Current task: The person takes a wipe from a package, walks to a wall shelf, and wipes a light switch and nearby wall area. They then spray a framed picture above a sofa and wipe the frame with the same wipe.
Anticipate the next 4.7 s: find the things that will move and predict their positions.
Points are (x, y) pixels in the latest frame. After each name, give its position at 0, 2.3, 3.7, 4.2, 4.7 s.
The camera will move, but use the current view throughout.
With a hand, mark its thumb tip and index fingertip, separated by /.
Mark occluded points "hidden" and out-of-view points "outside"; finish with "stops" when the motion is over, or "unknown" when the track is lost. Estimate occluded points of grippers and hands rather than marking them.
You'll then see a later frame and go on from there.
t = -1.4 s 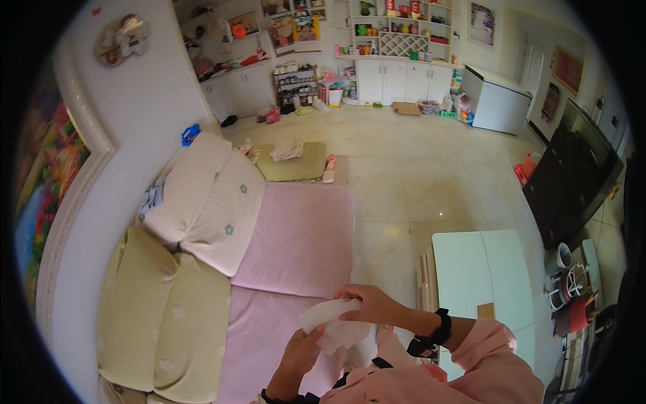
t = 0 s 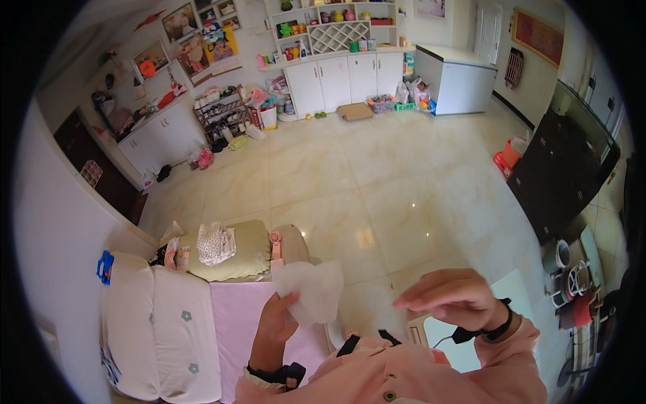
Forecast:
white wipe: (310, 290) (282, 79) (242, 62) (241, 53) (236, 47)
left hand: (297, 292)/(304, 276) (277, 77)/(279, 79) (240, 61)/(240, 62) (239, 52)/(238, 52) (234, 46)/(234, 46)

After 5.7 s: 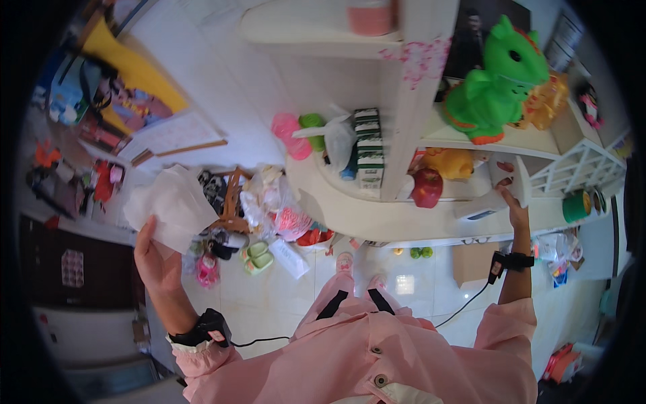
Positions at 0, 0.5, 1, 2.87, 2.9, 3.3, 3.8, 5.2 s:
white wipe: (172, 208) (178, 245) (168, 176) (182, 141) (183, 139) (179, 110) (197, 117) (180, 103)
white spray bottle: (493, 200) (497, 236) (329, 257) (213, 88) (211, 91) (228, 189) (396, 267) (377, 211)
left hand: (148, 220)/(155, 199) (160, 255)/(164, 234) (156, 182)/(161, 161) (173, 148)/(183, 129) (173, 146)/(183, 127) (171, 114)/(178, 98) (182, 117)/(190, 106) (169, 106)/(177, 93)
right hand: (501, 188)/(506, 169) (509, 223)/(509, 204) (350, 262)/(338, 219) (214, 51)/(224, 43) (213, 57)/(222, 46) (240, 174)/(248, 140) (416, 253)/(436, 240) (429, 228)/(474, 217)

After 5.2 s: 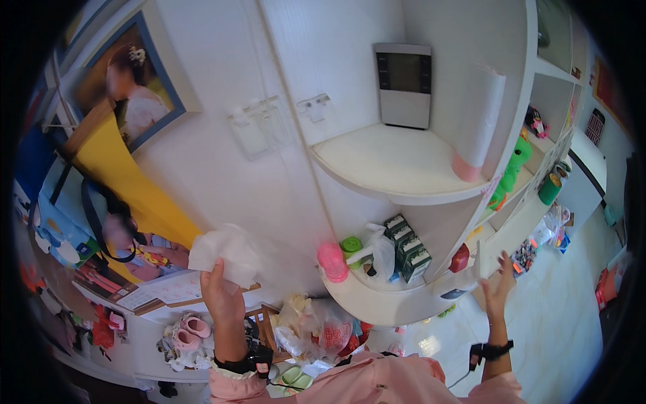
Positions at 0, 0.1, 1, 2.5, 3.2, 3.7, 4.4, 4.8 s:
white wipe: (228, 255) (222, 248) (263, 194) (273, 136) (247, 129) (267, 109) (265, 106) (241, 128)
left hand: (219, 259)/(217, 242) (214, 252)/(212, 235) (260, 194)/(262, 188) (289, 160)/(291, 130) (257, 150)/(253, 124) (275, 131)/(286, 108) (280, 123)/(284, 114) (245, 144)/(251, 128)
right hand: (481, 279)/(504, 253) (503, 281)/(524, 254) (476, 223)/(502, 188) (468, 224)/(497, 190) stops

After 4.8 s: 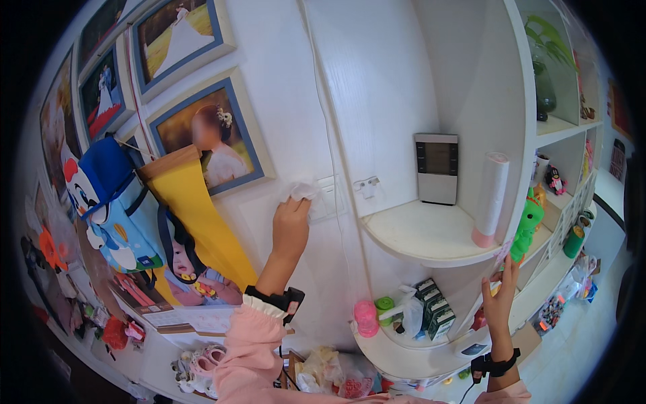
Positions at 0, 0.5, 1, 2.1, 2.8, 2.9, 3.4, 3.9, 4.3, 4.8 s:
white wipe: (304, 194) (328, 186) (306, 195) (294, 212) (307, 249) (300, 251) (357, 292) (376, 315) (374, 309) (326, 202)
left hand: (306, 208)/(312, 195) (327, 204)/(335, 193) (308, 216)/(317, 205) (299, 238)/(304, 209) (295, 253)/(294, 222) (293, 254)/(291, 226) (340, 287)/(352, 265) (362, 314)/(376, 292) (368, 317)/(375, 298) (319, 216)/(323, 200)
right hand: (486, 283)/(509, 252) (485, 283)/(508, 252) (485, 281)/(508, 252) (486, 282)/(509, 252) (495, 286)/(516, 254) (497, 287)/(516, 255) (457, 327)/(461, 301) (396, 323)/(391, 303) (381, 323)/(384, 299) (401, 341)/(400, 316)

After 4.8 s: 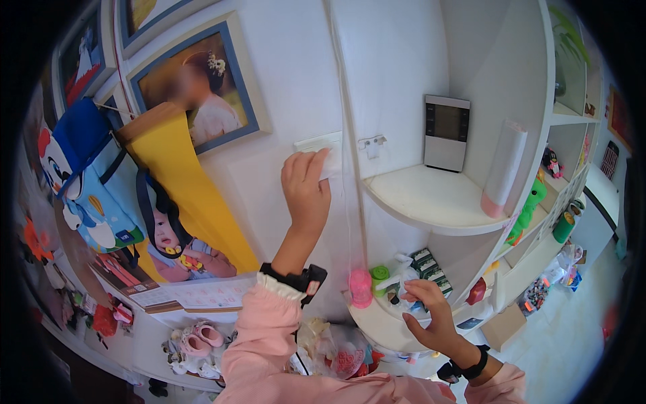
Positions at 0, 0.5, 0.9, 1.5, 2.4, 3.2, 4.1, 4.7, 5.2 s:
white wipe: (326, 162) (330, 181) (322, 180) (330, 162) (304, 142) (325, 143) (297, 149) (310, 237) (361, 274)
left hand: (317, 177)/(323, 160) (329, 194)/(336, 178) (326, 194)/(332, 182) (332, 171)/(338, 160) (293, 160)/(303, 140) (322, 156)/(329, 141) (287, 166)/(294, 141) (302, 224)/(304, 206) (350, 267)/(354, 246)
right hand: (406, 314)/(407, 287) (413, 319)/(414, 302) (414, 320)/(414, 305) (415, 323)/(414, 309) (418, 328)/(416, 315) (418, 329)/(417, 316) (415, 333)/(413, 322) (410, 325)/(407, 310) (373, 298)/(374, 272)

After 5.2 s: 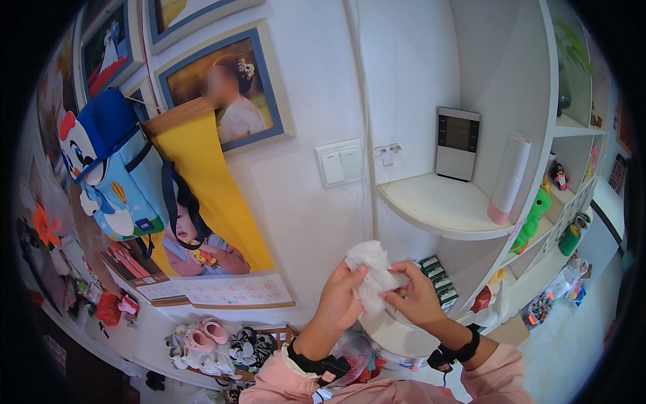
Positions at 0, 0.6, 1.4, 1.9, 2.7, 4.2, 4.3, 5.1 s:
white wipe: (372, 275) (343, 179) (349, 217) (349, 185) (339, 172) (336, 202) (337, 203) (346, 163)
left hand: (363, 267)/(367, 248) (340, 186)/(339, 173) (336, 222)/(344, 208) (351, 194)/(356, 182) (343, 190)/(351, 176) (325, 209)/(336, 197) (325, 210)/(337, 198) (328, 170)/(340, 152)
right hand: (383, 298)/(385, 273) (390, 321)/(387, 305) (413, 335)/(410, 326) (412, 337)/(410, 331) (412, 338)/(409, 335) (414, 341)/(412, 337) (415, 341)/(413, 337) (409, 339)/(408, 336)

